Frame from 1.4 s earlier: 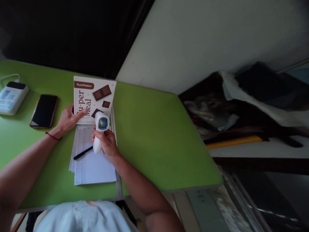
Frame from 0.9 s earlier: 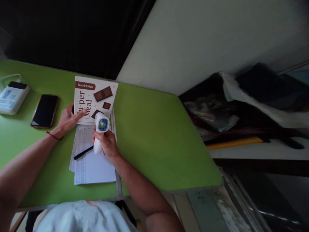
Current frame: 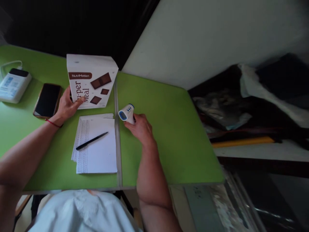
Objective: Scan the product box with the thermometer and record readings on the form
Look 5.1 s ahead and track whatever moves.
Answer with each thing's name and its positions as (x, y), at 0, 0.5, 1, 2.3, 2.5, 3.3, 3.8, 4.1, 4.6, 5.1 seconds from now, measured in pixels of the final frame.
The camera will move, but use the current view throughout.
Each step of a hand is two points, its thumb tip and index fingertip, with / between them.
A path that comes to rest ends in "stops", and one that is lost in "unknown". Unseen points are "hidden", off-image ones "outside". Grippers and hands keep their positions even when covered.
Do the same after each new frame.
white NutriMotion product box: (92, 81) (98, 86) stops
white infrared thermometer: (128, 115) (128, 119) (129, 123) stops
black pen: (92, 140) (92, 140) (92, 136) (110, 128) (111, 128) stops
left hand: (86, 99)/(79, 90) (89, 103)/(83, 93) (80, 114)/(76, 113) (88, 124)/(87, 120) stops
right hand: (126, 123)/(128, 119) (125, 126)/(129, 118) (103, 135)/(102, 137) (96, 124)/(99, 127) (96, 124)/(99, 127) (98, 123)/(100, 127) (99, 123)/(100, 127) stops

